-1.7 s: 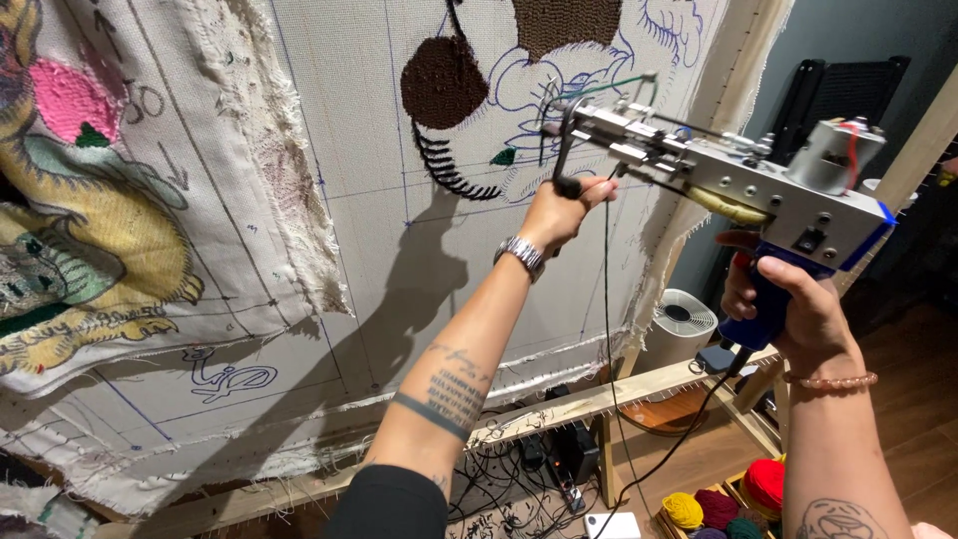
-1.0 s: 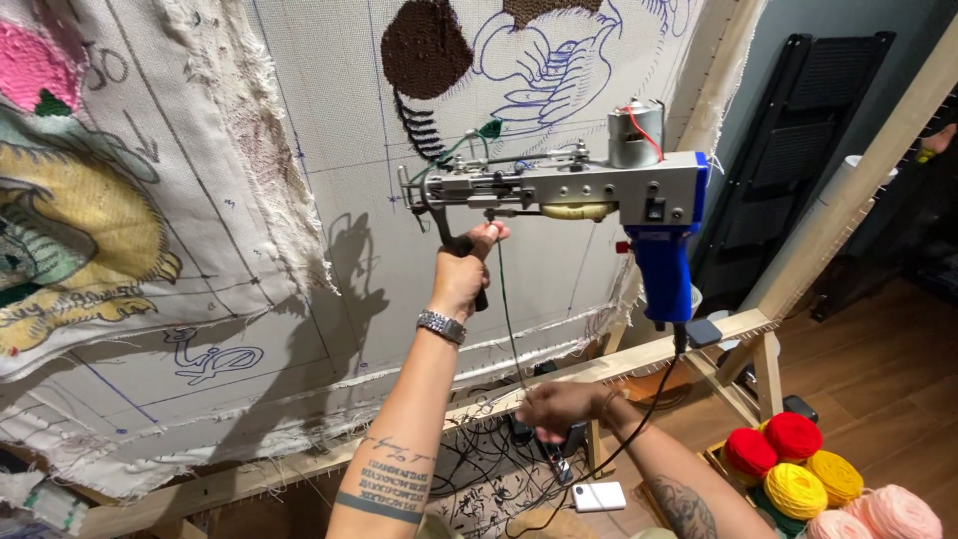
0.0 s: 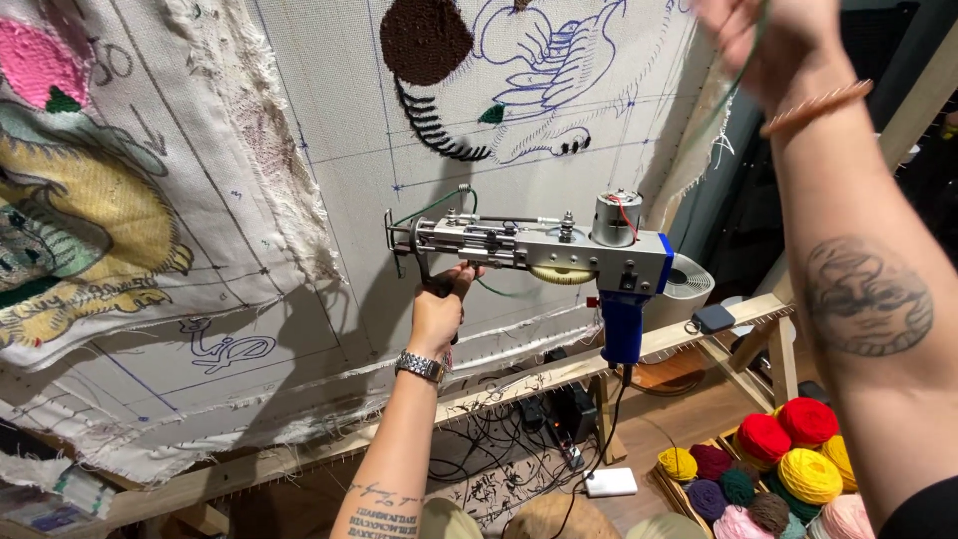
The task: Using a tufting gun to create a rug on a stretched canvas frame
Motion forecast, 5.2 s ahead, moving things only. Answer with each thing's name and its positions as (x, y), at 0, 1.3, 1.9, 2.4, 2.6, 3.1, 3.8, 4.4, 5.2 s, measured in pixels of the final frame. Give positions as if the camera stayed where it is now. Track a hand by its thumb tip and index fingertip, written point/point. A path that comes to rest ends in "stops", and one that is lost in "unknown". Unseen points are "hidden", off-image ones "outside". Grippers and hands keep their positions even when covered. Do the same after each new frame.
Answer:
silver and blue tufting gun: (563, 256) (587, 250) (597, 252) (593, 246) (596, 245) (604, 244) (693, 180) (665, 199) (667, 169)
green yarn strand: (516, 293) (497, 358) (505, 352) (496, 347) (499, 345) (503, 344) (561, 290) (554, 301) (568, 283)
left hand: (470, 271)/(479, 269) (499, 299)/(504, 300) (501, 309)/(509, 309) (500, 306)/(505, 312) (500, 306)/(507, 318) (513, 287)/(497, 276) (560, 206)/(548, 230) (560, 206)/(567, 242) (563, 192)/(570, 223)
right hand: outside (620, 266)/(629, 291) (633, 272)/(640, 297) (631, 267)/(638, 292) (634, 265)/(644, 292) (639, 290)/(645, 300) (703, 245)/(716, 255) (688, 262)/(698, 264) (684, 222)/(689, 249)

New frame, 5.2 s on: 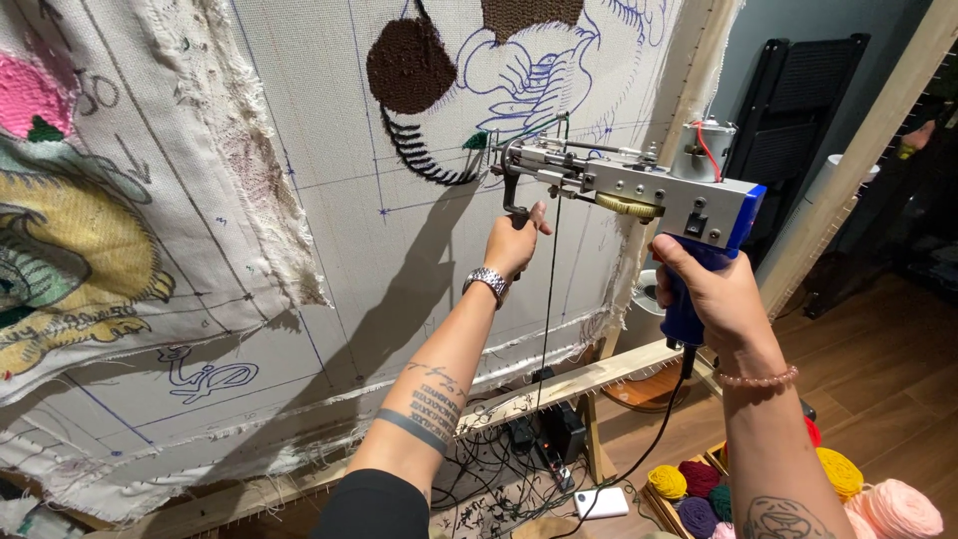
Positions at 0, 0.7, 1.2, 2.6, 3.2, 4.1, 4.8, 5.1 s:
silver and blue tufting gun: (638, 186) (635, 192) (506, 250) (469, 295) (471, 303) stops
green yarn strand: (549, 296) (536, 296) (445, 346) (412, 391) (417, 396) (418, 403) stops
left hand: (542, 208)/(549, 238) (538, 208)/(545, 235) (423, 281)/(441, 301) (388, 317)/(406, 325) (387, 320)/(405, 329) (388, 329)/(406, 338) stops
right hand: (654, 235)/(660, 260) (662, 243)/(665, 250) (571, 133)/(566, 134) (486, 156)/(485, 129) (487, 170)/(486, 132) (480, 181)/(480, 131) (490, 185)/(485, 131) (491, 184)/(485, 126)

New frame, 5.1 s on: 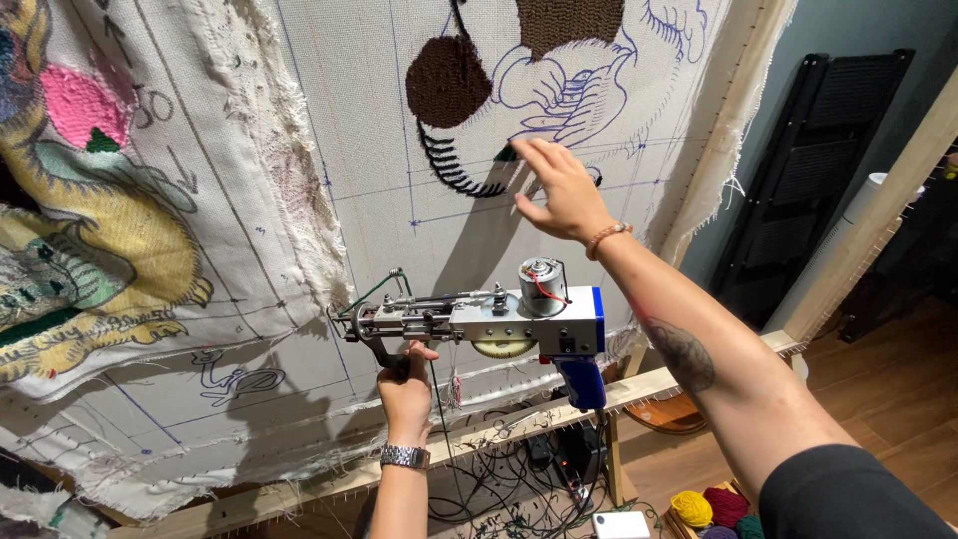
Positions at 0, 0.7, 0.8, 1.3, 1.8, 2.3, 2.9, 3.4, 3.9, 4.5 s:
silver and blue tufting gun: (497, 322) (595, 261) (624, 260) (715, 216) (691, 200) (680, 198) (651, 196) (616, 193) (605, 197) (604, 181)
green yarn strand: (445, 424) (527, 366) (539, 357) (594, 318) (584, 308) (572, 308) (568, 307) (545, 296) (537, 293) (537, 290)
left hand: (415, 343)/(435, 356) (504, 282)/(496, 298) (531, 276)/(523, 274) (613, 231)/(606, 229) (600, 220)/(597, 224) (598, 221)/(589, 226) (586, 213)/(579, 217) (570, 208)/(565, 208) (564, 207)/(554, 203) (564, 199)/(553, 197)
right hand: (520, 199)/(516, 142) (644, 312)/(632, 297) (657, 306)/(655, 314) (741, 289)/(728, 280) (714, 272)/(708, 265) (698, 274)/(698, 266) (663, 264)/(669, 271) (619, 252)/(633, 279) (602, 250)/(604, 261) (598, 238)/(603, 247)

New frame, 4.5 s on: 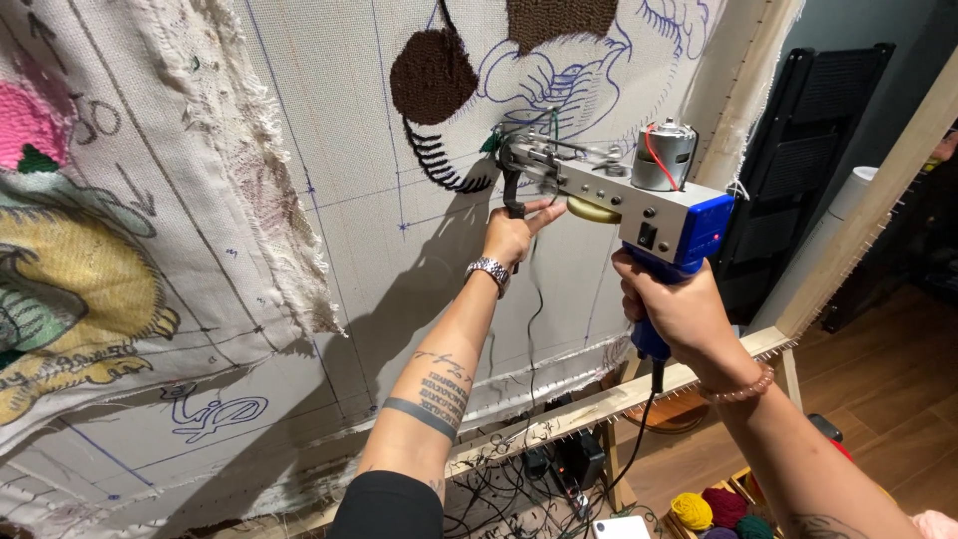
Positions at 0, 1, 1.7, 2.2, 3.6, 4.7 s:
silver and blue tufting gun: (611, 192) (668, 204) (728, 198) (716, 213) (664, 225) (616, 186)
green yarn strand: (536, 307) (557, 327) (590, 328) (580, 332) (561, 341) (541, 305)
left hand: (563, 209)/(550, 206) (590, 236)/(576, 235) (623, 224)/(603, 227) (618, 251)/(596, 251) (594, 267)/(585, 262) (563, 222)/(552, 210)
right hand: (613, 261)/(619, 270) (690, 294)/(689, 281) (762, 307)/(769, 293) (750, 314)/(744, 292) (685, 313)/(681, 295) (624, 265)/(621, 260)

